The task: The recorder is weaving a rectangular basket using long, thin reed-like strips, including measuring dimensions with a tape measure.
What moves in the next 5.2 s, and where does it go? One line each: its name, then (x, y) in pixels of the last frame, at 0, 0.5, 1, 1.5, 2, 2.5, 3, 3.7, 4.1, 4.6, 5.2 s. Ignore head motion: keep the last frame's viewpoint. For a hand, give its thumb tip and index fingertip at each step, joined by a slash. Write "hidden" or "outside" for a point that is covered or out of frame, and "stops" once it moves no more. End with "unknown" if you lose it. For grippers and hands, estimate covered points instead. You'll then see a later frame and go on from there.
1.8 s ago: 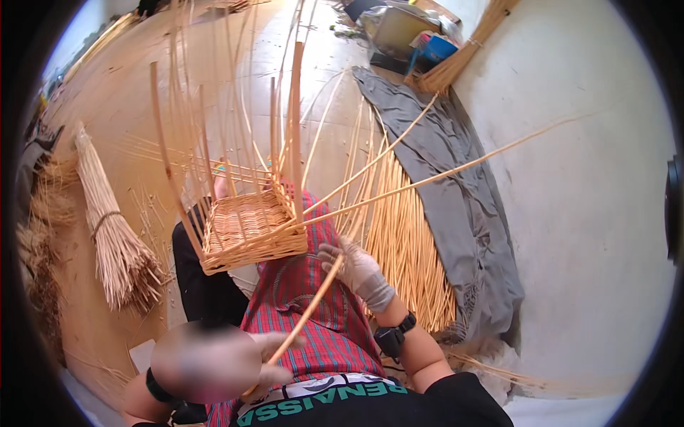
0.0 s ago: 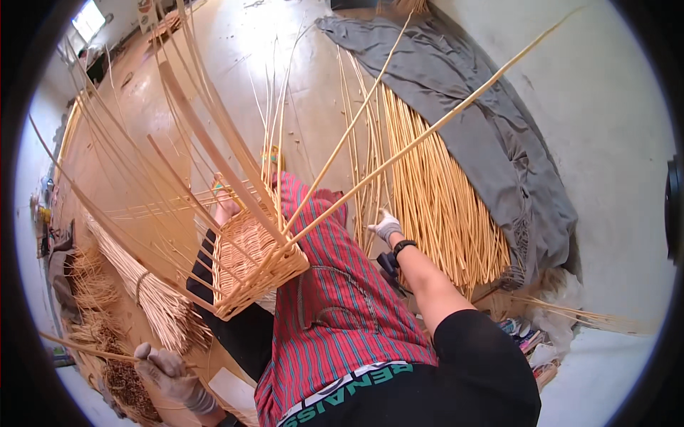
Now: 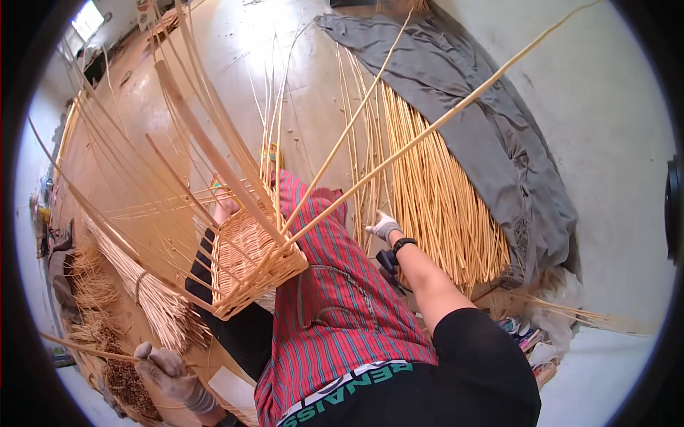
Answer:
rectangular wicker basket with upright stakes: (253, 259) (253, 259) (253, 259) (253, 259) (253, 259) (244, 257) (251, 253) (255, 252) (259, 248) (257, 245) (250, 245)
long thin reed strip: (85, 349) (232, 237) (420, 208) (311, 186) (273, 340) outside (275, 419) (314, 249) (348, 228) (321, 308) (136, 222)
left hand: (141, 365)/(147, 344) (244, 346)/(241, 332) (267, 354)/(267, 342) (268, 338)/(266, 326) (217, 336)/(190, 325) (211, 321)/(199, 300) (227, 313)/(215, 292) (186, 297)/(221, 302) (240, 300)/(228, 297) (250, 297)/(230, 295) (238, 288)/(229, 296)
right hand: (367, 231)/(378, 217) (394, 233)/(391, 229) (370, 273)/(365, 268) (376, 238)/(373, 236) (253, 338)/(240, 342) (278, 422)/(269, 410) (270, 404)/(265, 399) (294, 256)/(301, 255) (292, 258)/(302, 252) (279, 310)/(286, 316) (173, 249)/(142, 227)

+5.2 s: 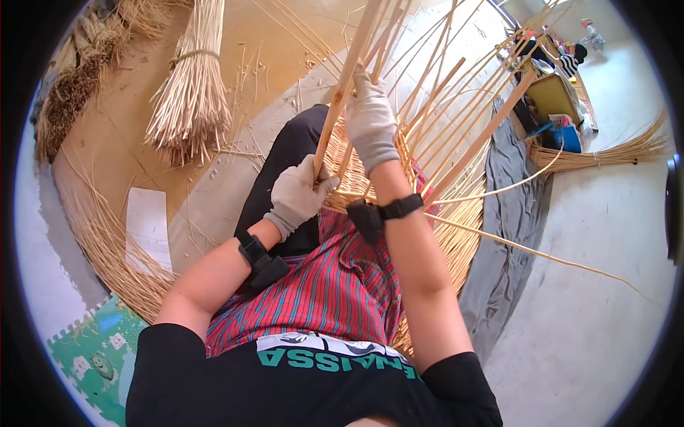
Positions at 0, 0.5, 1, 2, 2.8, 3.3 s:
rectangular wicker basket with upright stakes: (363, 165) (358, 172) (359, 173) (362, 172) (357, 172) (374, 178)
long thin reed strip: (376, 48) (364, 68) (469, 175) (513, 225) (516, 227) (519, 229)
left hand: (337, 182)/(319, 175) (333, 180)/(318, 177) (336, 181)/(322, 177) (370, 194)/(364, 198) (387, 193)/(371, 188) (362, 177)/(354, 159)
right hand: (346, 95)/(366, 54) (399, 72)/(383, 70) (442, 184)/(436, 168) (435, 215)/(452, 210) (471, 220)/(466, 211) (409, 236)/(415, 226)

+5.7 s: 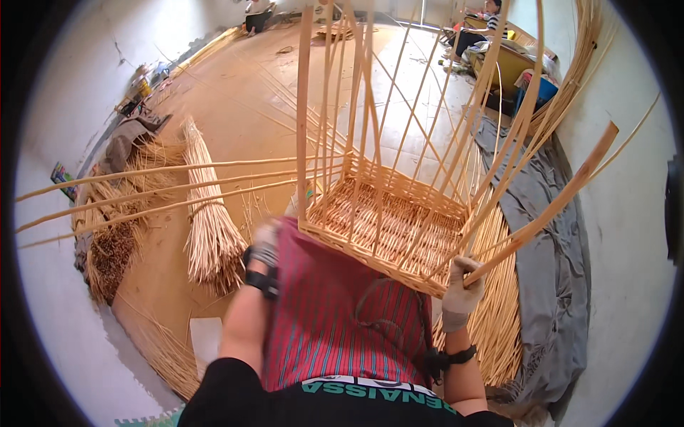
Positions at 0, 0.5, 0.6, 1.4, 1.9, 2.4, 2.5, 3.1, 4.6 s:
rectangular wicker basket with upright stakes: (387, 224) (369, 223) (372, 227) (361, 224) (354, 215) (354, 252) (352, 257) (359, 252) (340, 246)
left hand: (278, 225)/(281, 221) (258, 228)/(260, 214) (280, 222)/(286, 210) (289, 185)/(300, 196) (277, 184)/(292, 193) (264, 229)/(282, 240) (265, 237)/(283, 247) (289, 259)/(283, 246) (419, 274)/(406, 258)
right hand: (454, 264)/(457, 261) (447, 252)/(449, 249) (449, 249)/(451, 245) (421, 216)/(415, 214) (419, 210)/(415, 206) (421, 256)/(421, 245) (418, 260)/(419, 251) (440, 257)/(429, 246) (413, 208)/(407, 216)

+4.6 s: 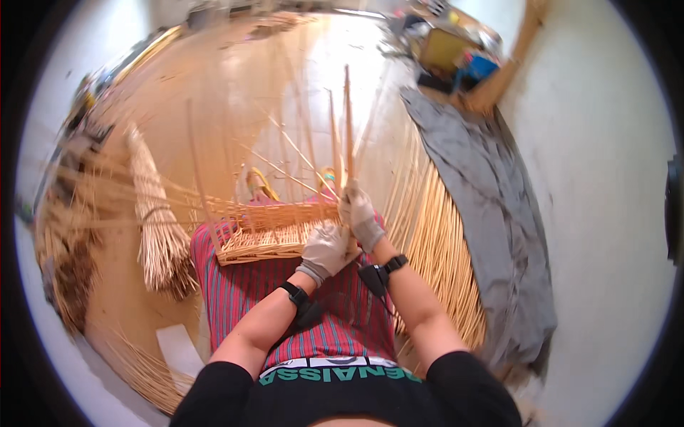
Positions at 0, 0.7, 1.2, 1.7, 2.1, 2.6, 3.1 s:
long thin reed strip: hidden (405, 251) (405, 213) (494, 178) (454, 226) (441, 222) (441, 200)
left hand: (358, 250)/(342, 236) (318, 260)/(334, 241) (345, 276)/(352, 260) (373, 311)/(388, 292) (323, 276)/(321, 267) (319, 249)/(311, 222) (337, 244)/(336, 247)
right hand: (342, 185)/(339, 194) (392, 302)/(398, 301) (403, 274)/(399, 276) (417, 273)/(401, 269) (429, 232)/(433, 223) (415, 232)/(417, 228) (399, 215)/(403, 210)

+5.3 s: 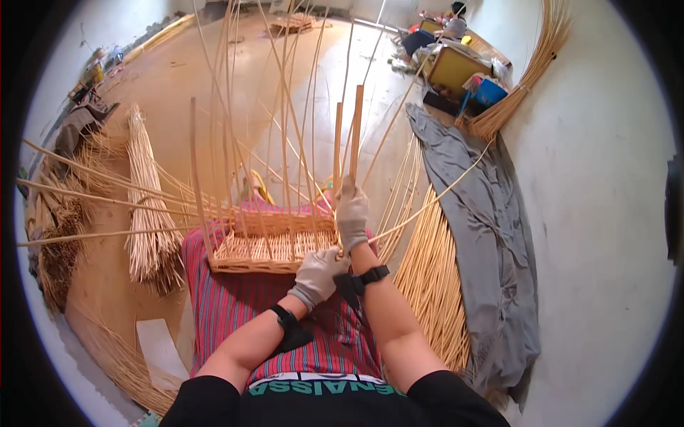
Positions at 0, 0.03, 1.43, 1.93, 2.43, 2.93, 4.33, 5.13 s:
rectangular wicker basket with upright stakes: (276, 241) (277, 242) (281, 244) (284, 246) (295, 243) (291, 242) (289, 237) (275, 235)
long thin reed strip: (433, 201) (433, 203) (198, 274) (214, 193) (389, 163) (380, 178) stops
long thin reed strip: hidden hidden hidden hidden hidden hidden (358, 234) (431, 252)
left hand: (341, 272)/(349, 261) (339, 272)/(349, 260) (297, 259)/(298, 255) (315, 227)/(310, 228) (350, 156)/(379, 176) (304, 267)/(309, 262) (366, 351)/(368, 357) (284, 269)/(288, 247)
right hand: (345, 178)/(339, 196) (344, 178)/(338, 195) (334, 227)/(342, 228) (330, 260)/(349, 250) (339, 244)/(347, 238) (335, 236)/(347, 227) (346, 246)/(342, 240) (401, 255)/(405, 250)

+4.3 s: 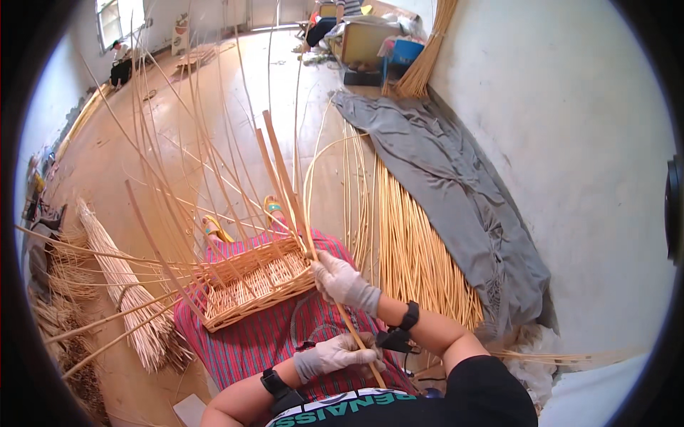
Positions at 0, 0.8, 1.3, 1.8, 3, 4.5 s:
rectangular wicker basket with upright stakes: (256, 281) (244, 284) (241, 283) (254, 283) (254, 286) (266, 273)
long thin reed strip: (315, 256) (431, 225) (423, 247) (411, 222) (422, 195) (419, 193)
left hand: (375, 358)/(380, 360) (268, 310)/(262, 288) (292, 284)/(259, 269) (294, 283)/(293, 284) (295, 269)/(287, 284) (296, 360)/(297, 357)
right hand: (313, 267)/(307, 262) (367, 255)/(369, 249) (372, 263)/(373, 260) (351, 250)/(355, 248) (365, 250)/(340, 261) (366, 278)/(356, 273)

